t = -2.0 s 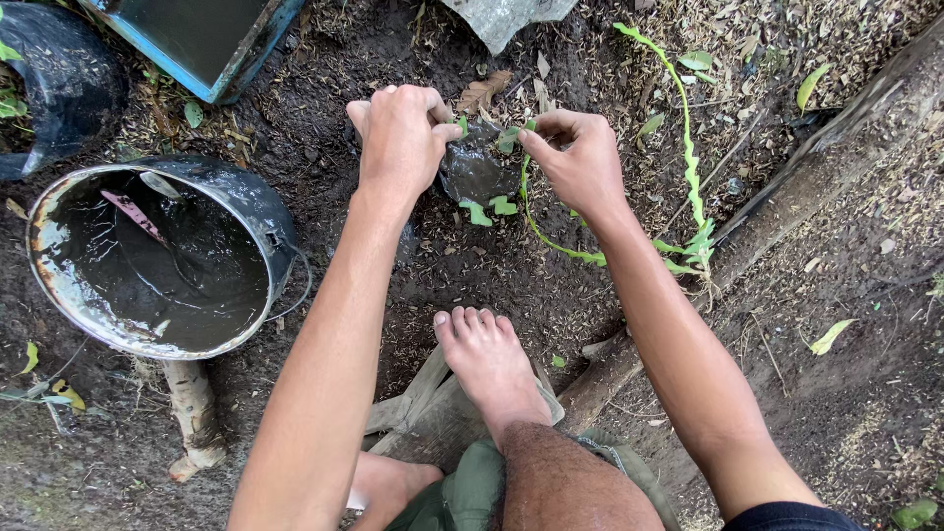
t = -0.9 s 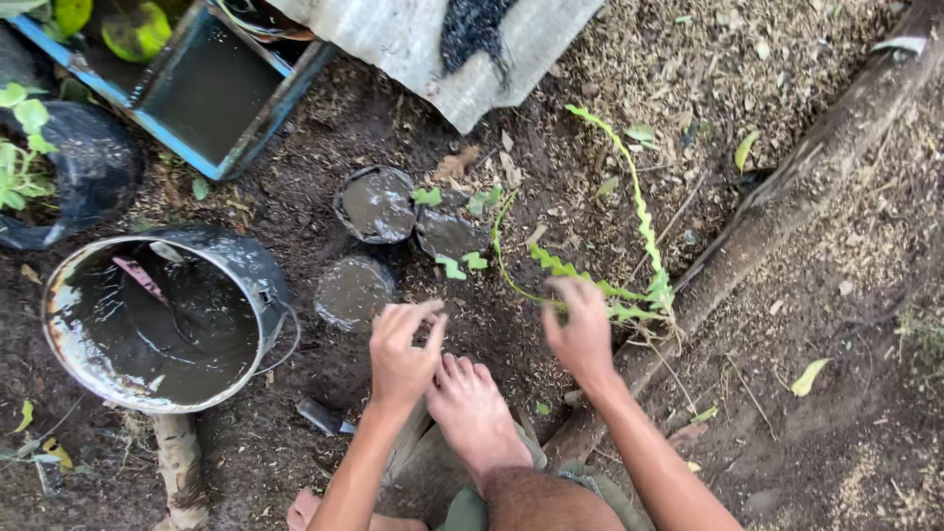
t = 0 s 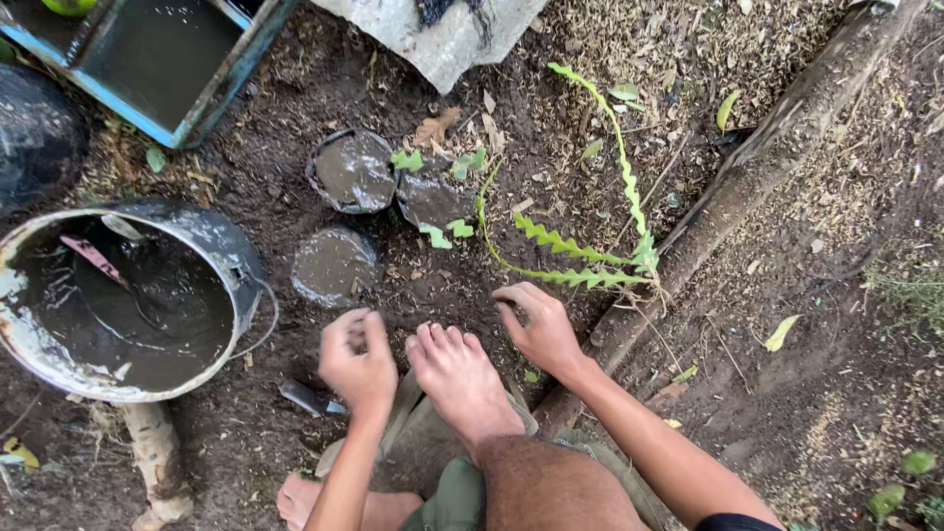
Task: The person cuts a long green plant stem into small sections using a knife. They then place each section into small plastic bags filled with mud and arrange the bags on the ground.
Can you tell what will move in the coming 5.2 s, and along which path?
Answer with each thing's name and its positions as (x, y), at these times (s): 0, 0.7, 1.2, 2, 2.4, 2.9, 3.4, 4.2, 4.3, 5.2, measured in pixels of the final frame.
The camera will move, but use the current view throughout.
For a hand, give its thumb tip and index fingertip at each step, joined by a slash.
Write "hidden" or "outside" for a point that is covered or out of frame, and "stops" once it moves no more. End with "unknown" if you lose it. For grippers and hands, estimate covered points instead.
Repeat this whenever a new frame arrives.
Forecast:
small knife with dark handle: (308, 398) (308, 398) (425, 343) (727, 352) (735, 364) (766, 363) (792, 335) (772, 324) (760, 322) (723, 328)
zigzag cactus plant with roots: (640, 243) (640, 243) (640, 243) (640, 243) (638, 241) (731, 187) (743, 219) (695, 238) (687, 244) (687, 230)
long green zigzag stem: (528, 273) (528, 273) (528, 273) (528, 273) (526, 267) (606, 246) (746, 304) (734, 296) (730, 297) (673, 317)
left hand: (371, 318)/(364, 314) (331, 385)/(330, 407) (437, 356)/(424, 353) (604, 296)/(595, 273) (633, 293)/(616, 281) (715, 256)/(693, 242) (735, 283)/(722, 273) (695, 301)/(682, 289) (689, 307)/(676, 295) (679, 294)/(669, 294)
right hand: (500, 306)/(498, 292) (486, 299)/(485, 291) (462, 346)/(451, 325) (683, 347)/(678, 335) (702, 388)/(701, 355) (713, 389)/(730, 351) (726, 343)/(760, 326) (696, 322)/(698, 314) (688, 314)/(687, 309) (681, 335)/(697, 321)

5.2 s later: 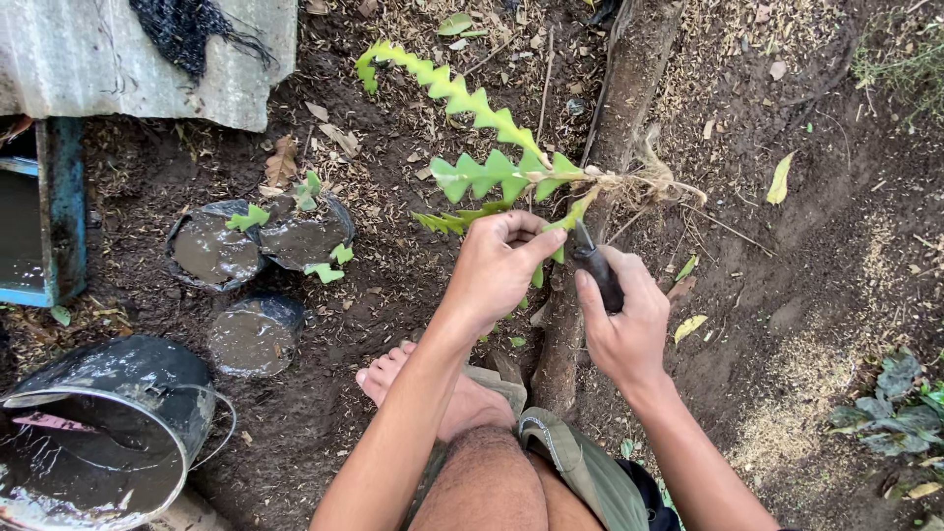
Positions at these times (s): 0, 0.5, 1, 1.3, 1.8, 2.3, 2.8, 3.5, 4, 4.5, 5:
small knife with dark handle: (593, 265) (588, 271) (605, 274) (600, 269) (597, 274) (589, 271) (588, 280) (594, 285) (592, 279) (589, 264) (587, 260)
zigzag cactus plant with roots: (528, 170) (528, 174) (532, 172) (534, 177) (531, 188) (519, 187) (524, 203) (526, 189) (534, 199) (539, 191) (531, 184)
long green zigzag stem: (538, 274) (519, 310) (527, 316) (527, 320) (524, 328) (519, 325) (518, 334) (422, 287) (398, 317) (401, 309) (401, 307)
left hand: (560, 235)/(557, 236) (558, 237)/(564, 241) (564, 239)/(572, 245) (568, 245)/(575, 251) (570, 255)/(573, 258) (562, 262)/(565, 268) (560, 275)/(559, 277) (549, 251)/(537, 248) (543, 253)/(543, 245) (535, 258)/(544, 237) (532, 252)/(541, 239)
right hand: (582, 274)/(596, 252) (576, 276)/(598, 246) (594, 281)/(622, 252) (590, 277)/(617, 247) (588, 278)/(612, 247) (582, 281)/(603, 250) (583, 288)/(601, 258) (582, 293)/(604, 256) (577, 288)/(594, 253) (577, 281)/(589, 257) (575, 272)/(584, 248)

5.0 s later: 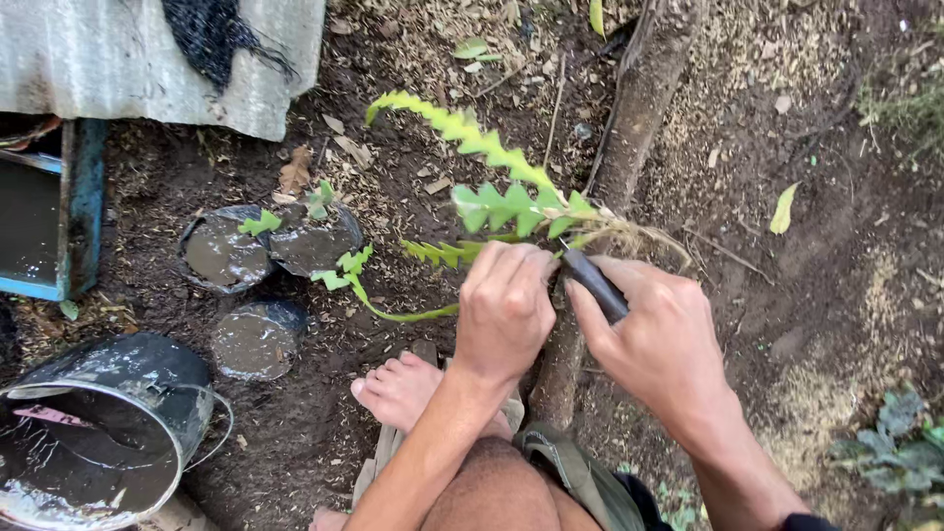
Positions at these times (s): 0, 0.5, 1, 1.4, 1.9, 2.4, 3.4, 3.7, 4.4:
small knife with dark handle: (590, 280) (585, 277) (595, 286) (586, 266) (578, 253) (624, 228) (598, 292) (735, 195) (132, 440)
zigzag cactus plant with roots: (538, 204) (533, 199) (534, 196) (522, 189) (509, 183) (503, 192) (511, 219) (632, 139) (512, 148)
long green zigzag stem: (406, 317) (403, 316) (411, 315) (405, 305) (408, 286) (539, 232) (491, 362) (431, 297) outside
left hand: (537, 270)/(545, 257) (535, 261)/(539, 253) (543, 255)/(543, 250) (535, 243)/(538, 238) (525, 225)/(527, 218) (528, 246)/(519, 242) (523, 244)/(516, 250) (461, 280)/(458, 273) outside
right hand: (578, 291)/(587, 268) (575, 293)/(584, 267) (580, 294)/(594, 265) (576, 285)/(588, 252) (569, 271)/(578, 237) (569, 246)/(570, 234) (561, 254)/(570, 245) (688, 184)/(695, 173) (158, 497)/(138, 468)

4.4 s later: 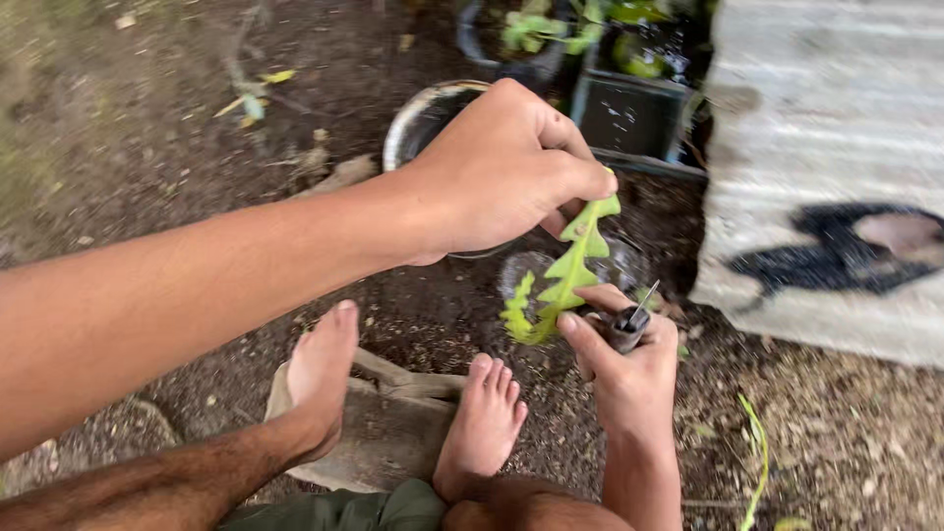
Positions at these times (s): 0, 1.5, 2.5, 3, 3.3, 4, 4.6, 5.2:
small knife with dark handle: (631, 322) (510, 324) (343, 200) (345, 196) (339, 197) (338, 197) (342, 200) (341, 205)
long green zigzag stem: (568, 273) (289, 251) (305, 268) (310, 257) (298, 256) stops
left hand: (615, 181)/(603, 200) (330, 211)/(342, 206) (335, 196)/(334, 207) (334, 205)/(328, 212) (331, 196)/(327, 203) (331, 188)/(311, 185) (328, 189)/(323, 185) (324, 188)/(322, 184)
right hand: (565, 325)/(571, 297) (423, 357)/(433, 335) (343, 212)/(353, 196) (341, 207)/(352, 196) (338, 209)/(347, 191) (335, 207)/(344, 188) (337, 211)/(352, 207) (334, 219)/(352, 201)

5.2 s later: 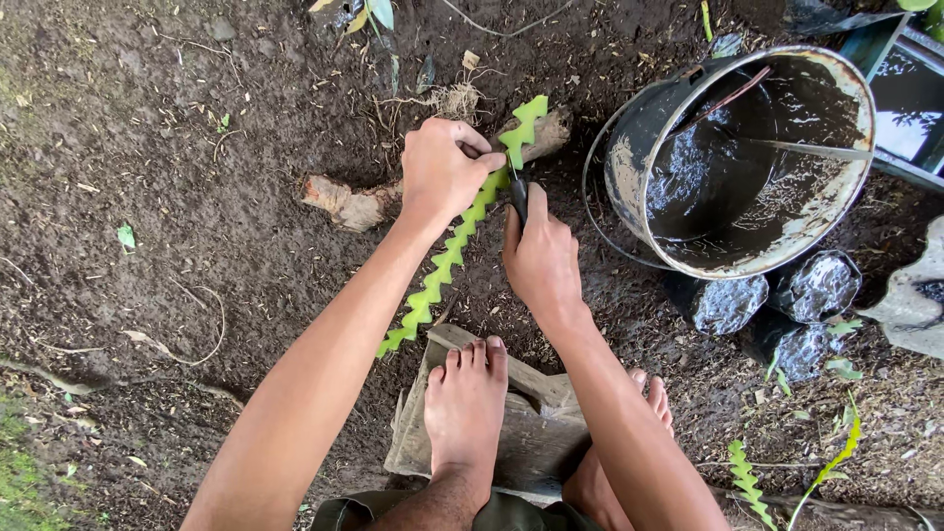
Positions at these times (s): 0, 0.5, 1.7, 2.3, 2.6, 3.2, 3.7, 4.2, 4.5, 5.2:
small knife with dark handle: (518, 189) (519, 190) (541, 185) (561, 160) (574, 135) (524, 188) (514, 185) (516, 201) (513, 197) (505, 190)
long green zigzag stem: (454, 246) (453, 246) (439, 257) (457, 217) (470, 206) (458, 220) (460, 221) (460, 226) (457, 238) (465, 250)
left hand: (496, 161)/(489, 152) (497, 159)/(487, 151) (502, 159)/(484, 147) (490, 163)/(470, 154) (494, 168)/(477, 155) (499, 160)/(478, 147) stops
right hand: (510, 209)/(532, 183) (511, 209)/(533, 194) (520, 197)/(532, 199) (513, 176)/(520, 178) (525, 140)/(535, 148) (515, 199)/(526, 199) (505, 201)/(524, 197) (509, 213)/(526, 194) (507, 211)/(526, 190) (501, 210)/(527, 206)

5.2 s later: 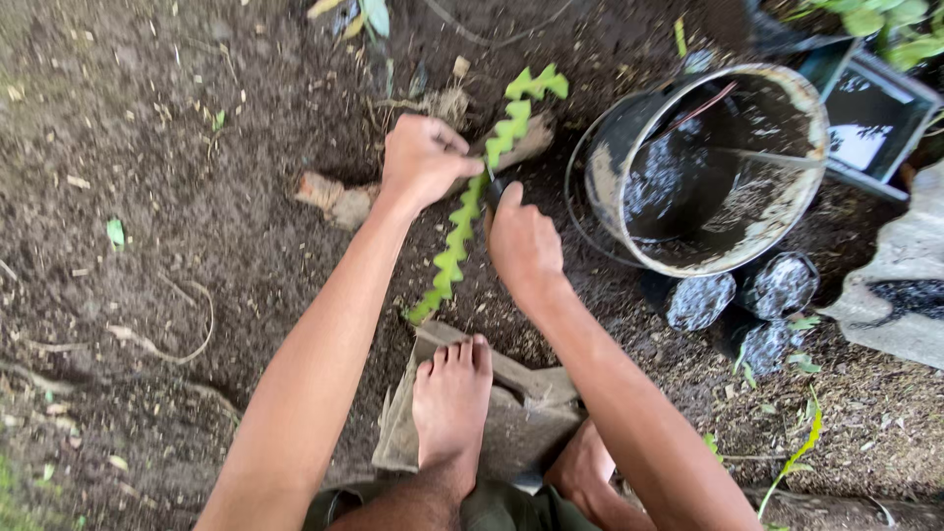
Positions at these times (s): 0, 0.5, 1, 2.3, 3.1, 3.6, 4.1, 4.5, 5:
small knife with dark handle: (493, 192) (521, 191) (531, 179) (498, 196) (497, 193) (495, 191) (539, 197) (558, 151) (508, 194)
long green zigzag stem: (454, 248) (451, 243) (452, 226) (467, 199) (465, 202) (451, 199) (449, 242) (472, 198) (484, 173)
left hand: (481, 166)/(465, 150) (486, 165)/(461, 153) (489, 152)/(471, 154) (487, 169)/(474, 177) (486, 169)/(475, 171) (488, 153)/(468, 174) (487, 206)/(489, 197) (467, 202)/(466, 202) (473, 176)/(472, 176)
right hand: (489, 211)/(513, 208) (488, 198)/(497, 208) (485, 180)/(492, 190) (488, 209)/(507, 214) (489, 207)/(514, 211) (484, 193)/(512, 198) (503, 210)/(505, 211) (515, 163)/(520, 168) (502, 207)/(512, 212)

